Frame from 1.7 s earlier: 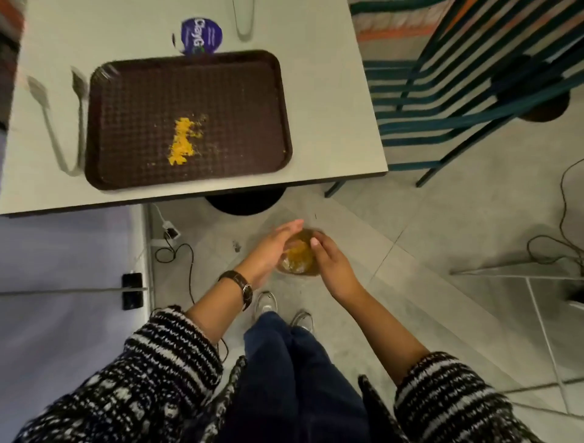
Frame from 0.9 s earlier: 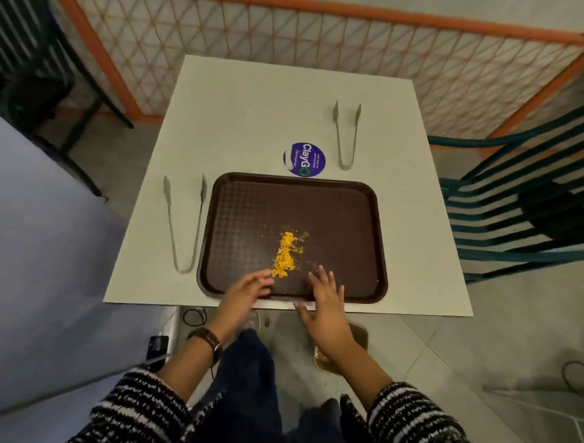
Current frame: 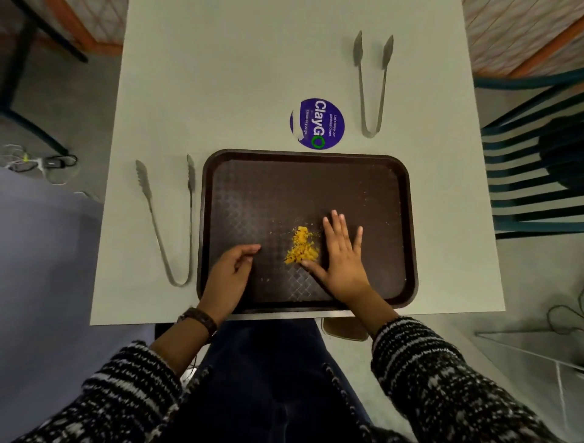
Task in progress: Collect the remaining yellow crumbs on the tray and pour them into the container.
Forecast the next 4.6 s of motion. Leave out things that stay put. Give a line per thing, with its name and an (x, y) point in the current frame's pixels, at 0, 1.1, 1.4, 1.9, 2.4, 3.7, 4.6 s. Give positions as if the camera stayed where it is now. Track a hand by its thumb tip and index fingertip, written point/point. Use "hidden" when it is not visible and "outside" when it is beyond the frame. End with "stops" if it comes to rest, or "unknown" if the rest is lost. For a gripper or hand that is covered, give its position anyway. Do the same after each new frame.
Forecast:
left hand: (250, 258)/(261, 245) (252, 222)/(231, 198) (310, 232)/(292, 203) (254, 191)/(232, 167) (287, 240)/(271, 208) (288, 253)/(280, 222) (271, 253)/(277, 226)
right hand: (301, 259)/(327, 215) (352, 211)/(367, 187) (335, 206)/(352, 181) (363, 215)/(379, 194) (346, 195)/(345, 176) (311, 246)/(318, 224) (295, 275)/(293, 245)

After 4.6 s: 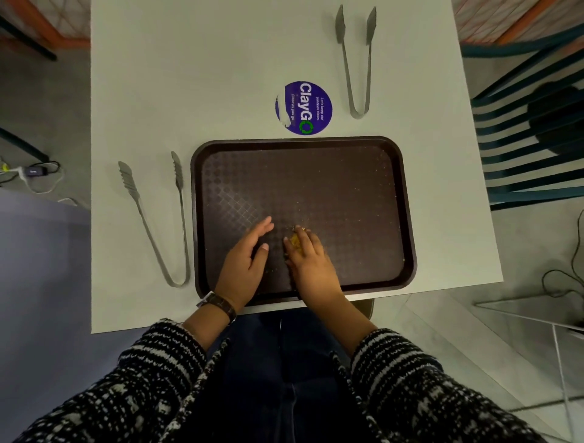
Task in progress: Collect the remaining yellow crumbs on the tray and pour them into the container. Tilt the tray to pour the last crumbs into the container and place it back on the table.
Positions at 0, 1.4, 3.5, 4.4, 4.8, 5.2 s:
pile of yellow crumbs: (295, 242) (309, 254) hidden (309, 258) stops
left hand: (266, 245)/(271, 217) (297, 262)/(316, 246) (354, 288)/(351, 287) (372, 311)/(372, 316) (390, 370)/(391, 357) (295, 346)/(300, 331)
right hand: (293, 264)/(288, 235) (353, 254)/(352, 251) (355, 297)/(351, 288) (404, 313)/(378, 310) (440, 387)/(423, 389) (335, 345)/(322, 350)

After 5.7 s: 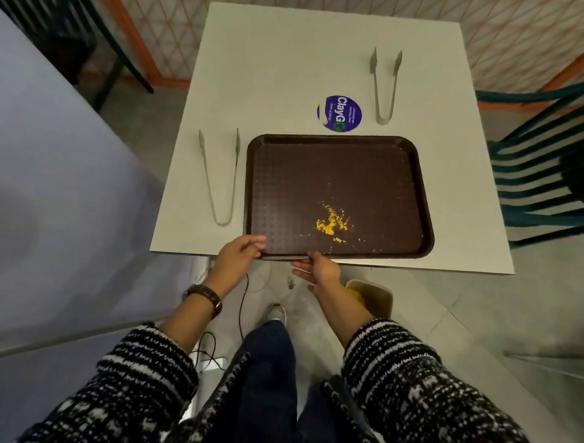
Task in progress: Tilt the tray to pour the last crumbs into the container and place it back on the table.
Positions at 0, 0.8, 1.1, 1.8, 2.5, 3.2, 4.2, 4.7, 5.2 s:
brown plastic tray: (337, 195) (393, 334) (356, 402) (350, 359) (373, 344) (387, 347) (387, 356) (381, 346) (375, 331)
pile of yellow crumbs: (332, 224) (433, 345) (392, 389) (371, 351) (379, 337) (363, 306) stops
left hand: (256, 244)/(266, 238) (344, 381)/(335, 377) outside (324, 378)/(321, 379) (372, 352)/(363, 335) (399, 359)/(383, 341) (389, 371)/(382, 354) (378, 357)/(378, 343) (370, 323)/(364, 311)
right hand: (308, 254)/(301, 258) (505, 408)/(487, 395) (465, 439)/(449, 430) (420, 399)/(408, 386) (438, 375)/(423, 365) (449, 350)/(441, 353) (453, 348)/(442, 349) (449, 351)/(441, 353) (429, 380)/(421, 374)

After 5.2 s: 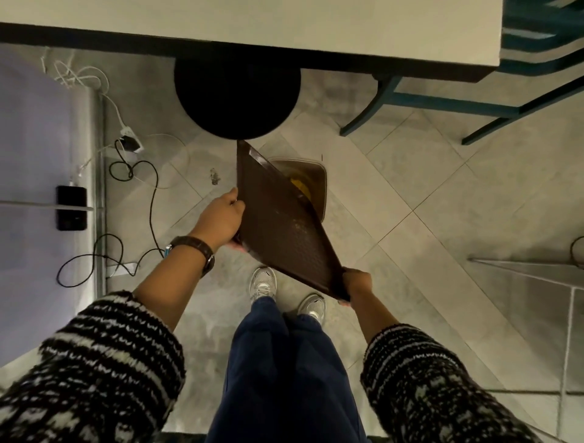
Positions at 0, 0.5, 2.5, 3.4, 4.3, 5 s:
brown plastic tray: (285, 224) (292, 273) outside outside outside outside
left hand: (240, 199)/(240, 185) (191, 245)/(206, 244) outside outside outside outside
right hand: (343, 282)/(336, 275) (402, 321)/(387, 324) (217, 184)/(250, 165) outside outside outside

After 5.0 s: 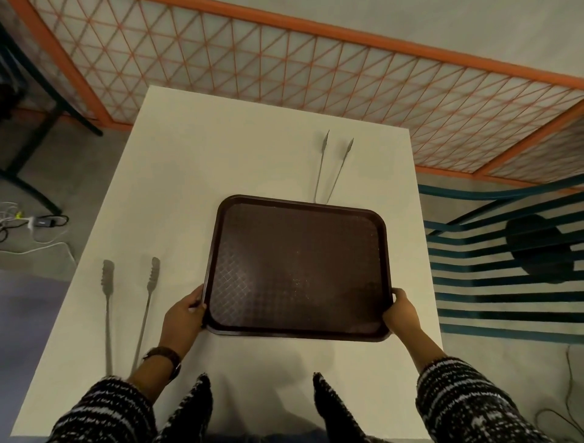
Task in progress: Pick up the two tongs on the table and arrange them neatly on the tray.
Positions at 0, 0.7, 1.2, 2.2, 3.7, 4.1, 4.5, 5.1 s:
metal tongs with serrated tips: (127, 315) (127, 315) (128, 320) (174, 283) (263, 261) stops
metal tongs with pointed tips: (332, 170) (339, 170) (342, 169) (327, 251) (326, 255) (327, 261) stops
left hand: (206, 300)/(207, 279) (173, 285)/(184, 269) (142, 310)/(103, 295) (197, 297)/(159, 272) (197, 284)/(194, 263) (204, 285)/(203, 264) (208, 285)/(207, 266) (244, 286)/(228, 260)
right hand: (388, 309)/(392, 291) (324, 190)/(339, 179) (320, 183)/(344, 173) (325, 282)/(346, 262) (324, 281)/(346, 266) (318, 284)/(344, 274) stops

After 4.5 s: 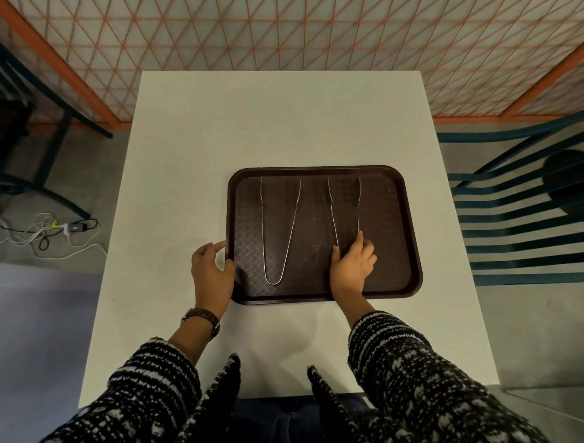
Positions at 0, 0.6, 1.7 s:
metal tongs with serrated tips: (278, 230) (278, 230) (293, 226)
left hand: (228, 259)/(225, 241) (263, 256)/(243, 233) (308, 261)/(278, 231)

